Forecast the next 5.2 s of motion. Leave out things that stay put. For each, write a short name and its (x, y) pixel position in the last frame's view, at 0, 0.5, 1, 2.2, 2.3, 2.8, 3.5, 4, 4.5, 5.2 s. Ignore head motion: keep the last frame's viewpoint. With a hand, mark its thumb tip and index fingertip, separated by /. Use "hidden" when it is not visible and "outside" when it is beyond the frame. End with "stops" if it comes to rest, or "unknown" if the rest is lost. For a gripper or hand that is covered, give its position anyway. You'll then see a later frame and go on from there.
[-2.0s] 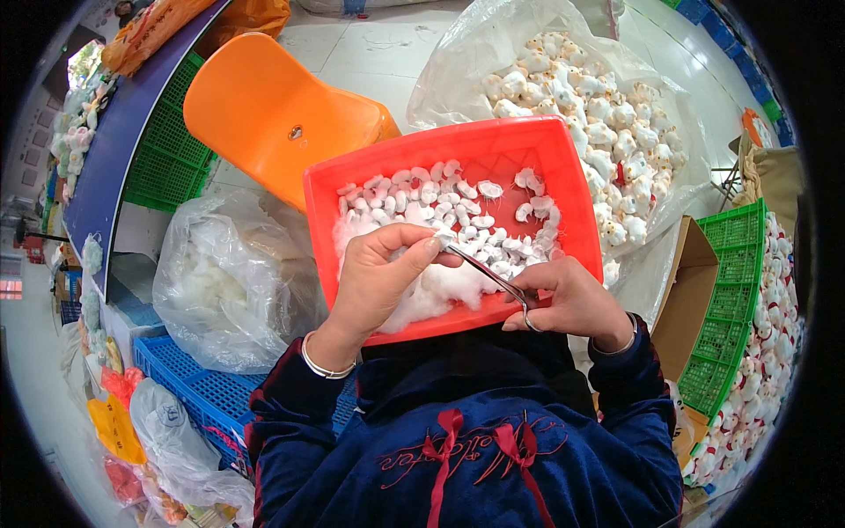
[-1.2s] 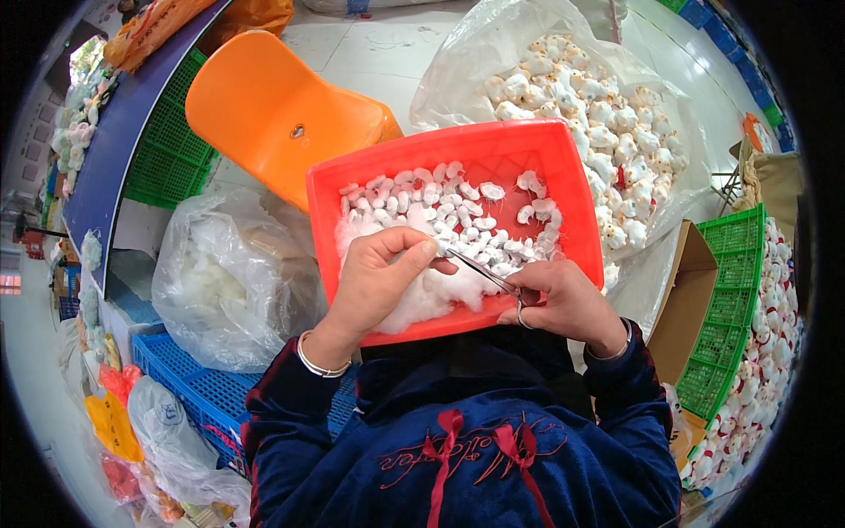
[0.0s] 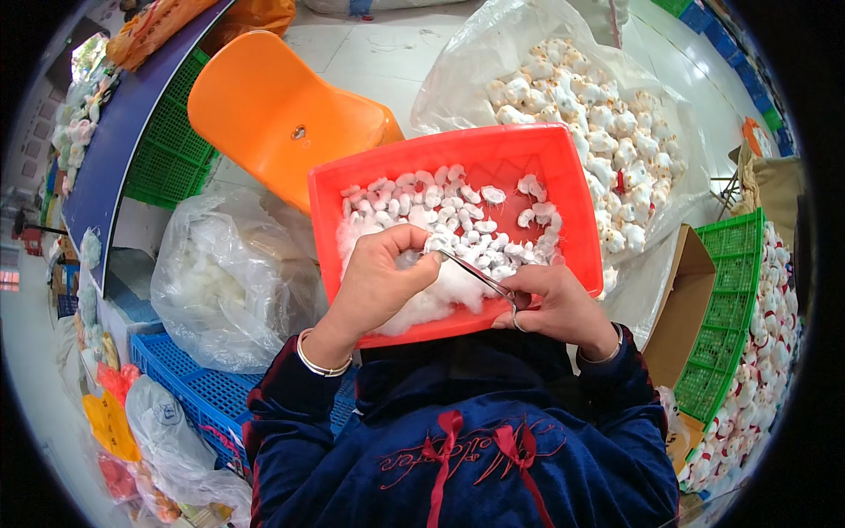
metal forceps: (483, 277) (480, 272) (477, 273) (483, 282) (489, 291) (491, 295) (501, 297) (508, 298) (504, 295) (516, 292)
small white fabric piece: (434, 246) (428, 242) (433, 240) (438, 253) (440, 266) (436, 282) (447, 279) (457, 283) (447, 278) (462, 272)
left hand: (437, 257)/(439, 253) (432, 255)/(434, 250) (438, 253)/(438, 249) (427, 249)/(439, 253) (428, 258)/(440, 260) (427, 283)/(434, 281) (442, 284)/(440, 280) (449, 287)/(446, 282) (441, 281)/(435, 273) (451, 277)/(454, 267)
right hand: (496, 325)/(500, 296) (497, 312)/(505, 282) (487, 326)/(495, 300) (492, 341)/(487, 299) (500, 352)/(486, 301) (509, 352)/(498, 308) (523, 348)/(531, 324) (525, 344)/(540, 323) (523, 339)/(542, 318) (533, 338)/(553, 321)

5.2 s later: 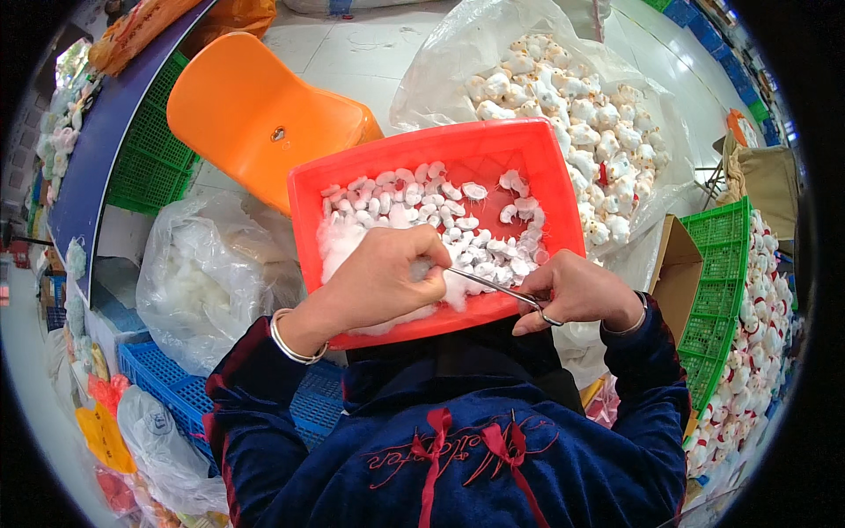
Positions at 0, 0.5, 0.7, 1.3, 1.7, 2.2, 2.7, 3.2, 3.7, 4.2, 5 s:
metal forceps: (499, 288) (514, 281) (507, 280) (477, 259) (449, 249) (469, 234) (464, 250) (467, 249) (462, 261) (483, 269) (562, 228)
small white fabric piece: (444, 269) (458, 262) (447, 255) (369, 190) (384, 195) (391, 206) (403, 212) (412, 213) (391, 212) (419, 239) hidden
tuft of white stuffing: hidden hidden hidden hidden (407, 227) (425, 198) (425, 207) (433, 195) (432, 212) (445, 226) (532, 187)
left hand: (433, 275)/(435, 265) (441, 265)/(450, 265) (438, 259)/(442, 252) (368, 196)/(388, 194) (375, 206)/(391, 193) (388, 214)/(393, 198) (402, 218)/(407, 200) (406, 216)/(410, 206) (399, 215)/(406, 184) (373, 203)/(403, 206) (423, 235)/(428, 235)
right hand: (518, 333)/(538, 315) (533, 326)/(554, 306) (529, 327)/(550, 307) (507, 310)/(500, 268) (485, 290)/(483, 264) (493, 282)/(500, 257) (484, 290)/(491, 266) (475, 290)/(486, 269) (477, 298)/(484, 275) (502, 319)/(503, 292) (563, 286)/(561, 258)

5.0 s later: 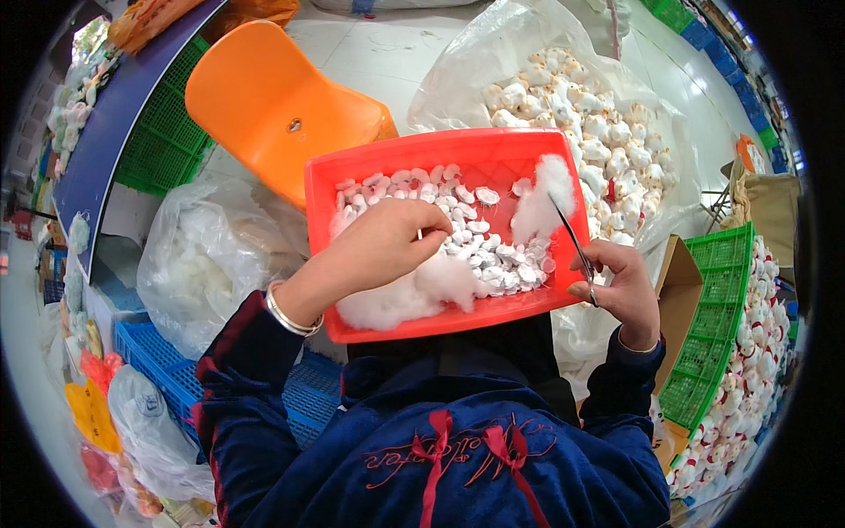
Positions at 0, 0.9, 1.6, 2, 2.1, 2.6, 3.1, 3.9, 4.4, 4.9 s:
metal forceps: (572, 238) (555, 231) (534, 215) (502, 205) (504, 206) (488, 217) (496, 220) (490, 221) (476, 205) (486, 214)
small white fabric piece: hidden hidden hidden hidden hidden (426, 182) (433, 191) (426, 208) (420, 201) (438, 206)
tuft of white stuffing: (545, 195) (526, 195) (508, 184) (473, 176) (473, 177) (442, 182) (455, 192) (446, 201) (439, 189) (450, 192)
left hand: (436, 234)/(440, 234) (445, 233)/(444, 229) (435, 246)/(437, 241) (434, 249)/(432, 237) (433, 234)/(432, 223) (430, 184)/(434, 178) (436, 195)/(442, 190) (428, 212)/(434, 210) (424, 206)/(426, 197) (434, 209)/(436, 204)
right hand: (569, 294)/(569, 266) (562, 277)/(566, 257) (553, 263)/(552, 238) (526, 247)/(527, 224) (522, 246)/(525, 224) (503, 247)/(503, 227) (507, 247)/(507, 227) (518, 248)/(509, 210) (523, 244)/(513, 198) (523, 242)/(513, 213)

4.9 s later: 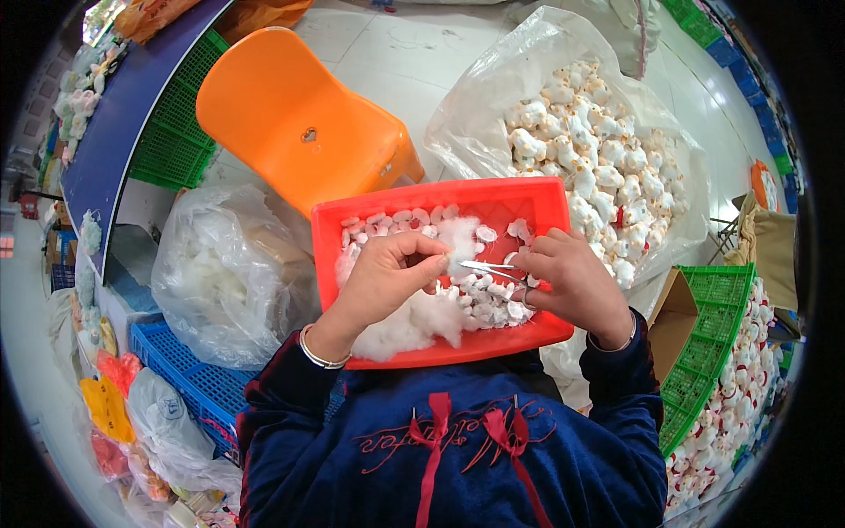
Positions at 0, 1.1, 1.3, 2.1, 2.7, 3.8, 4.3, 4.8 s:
metal forceps: (491, 268) (489, 266) (491, 268) (486, 270) (494, 269) (494, 260) (496, 271) (498, 284)
small white fabric piece: (446, 259) (436, 251) (430, 249) (436, 263) (439, 255) (431, 249) (447, 259) (432, 251)
tuft of white stuffing: (459, 246) (457, 249) (455, 244) (476, 253) (463, 251) (454, 255) (468, 264) (464, 256)
left hand: (443, 263)/(445, 255) (433, 251)/(439, 248) (422, 245)/(432, 240) (434, 269)/(440, 254) (426, 255)/(437, 245) (428, 246)/(431, 249) (442, 257)/(445, 255) (423, 249)/(432, 243)
right hand: (522, 297)/(516, 270) (532, 301)/(527, 260) (528, 295)/(526, 250) (529, 311)/(526, 260) (531, 306)/(532, 280) (536, 296)/(530, 258) (534, 301)/(524, 268) (514, 319)/(515, 267)

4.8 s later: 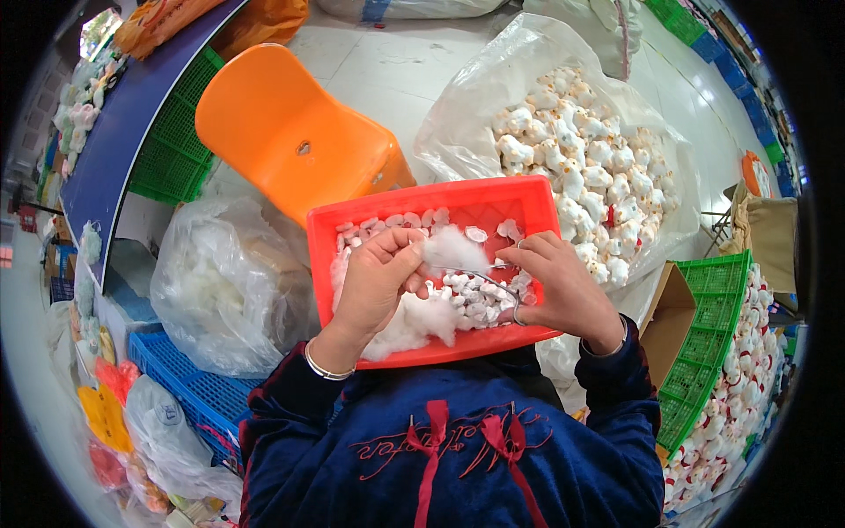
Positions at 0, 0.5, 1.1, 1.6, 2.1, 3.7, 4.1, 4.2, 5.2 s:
metal forceps: (488, 279) (490, 271) (490, 267) (493, 269) (490, 267) (478, 271) stops
small white fabric piece: (422, 247) (433, 253) (432, 257) (434, 261) (441, 257) (432, 263) (415, 254) (417, 254) (426, 252)
tuft of white stuffing: (454, 251) (457, 270) (458, 267) (459, 272) (450, 260) (436, 267) (427, 264) (428, 261) (430, 253)
left hand: (414, 245)/(423, 239) (427, 253)/(433, 251) (426, 256)/(432, 252) (429, 259)/(432, 257) (431, 257)/(437, 254) (422, 263)/(428, 255) (410, 252)/(417, 254) (412, 253)/(419, 252) (416, 253)/(426, 245)
right hand: (507, 312)/(505, 260) (517, 304)/(512, 265) (521, 298)/(515, 268) (527, 298)/(516, 258) (525, 296)/(515, 266) (514, 300)/(507, 270) (509, 303)/(500, 250) (513, 298)/(502, 259) (503, 303)/(498, 273)

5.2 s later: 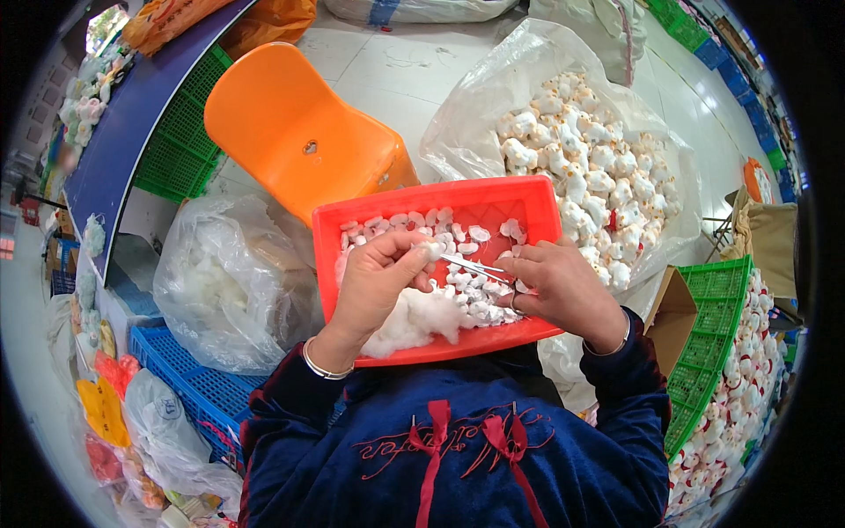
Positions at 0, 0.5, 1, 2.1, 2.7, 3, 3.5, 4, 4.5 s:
metal forceps: (478, 268) (459, 283) (490, 272) (477, 273) (455, 293) (447, 290) (492, 279) (588, 265) (650, 240)
small white fabric piece: (432, 249) (426, 247) (421, 244) (420, 254) (433, 236) (431, 232) hidden hidden hidden
tuft of white stuffing: (436, 251) (441, 221) (440, 245) (430, 255) (437, 240) (436, 237) (462, 229) (601, 230) hidden
red plastic tray: (440, 269) (440, 269) (440, 269) (440, 269) (440, 269) (440, 269) (440, 269) (440, 269) (442, 236)
left hand: (422, 250)/(431, 243) (444, 263)/(445, 250) (415, 247)/(423, 238) (420, 256)/(428, 244) (426, 250)/(427, 232) (424, 247)/(428, 225) (413, 281)/(424, 269) (311, 190)/(320, 183) (381, 223)/(401, 239)
right hand: (507, 300)/(502, 271) (445, 310)/(447, 308) (502, 310)/(504, 276) (501, 313)/(498, 278) (448, 341)/(442, 339) (434, 335)/(433, 319) (480, 323)/(486, 295) (547, 301)/(558, 275) (616, 276)/(613, 252)

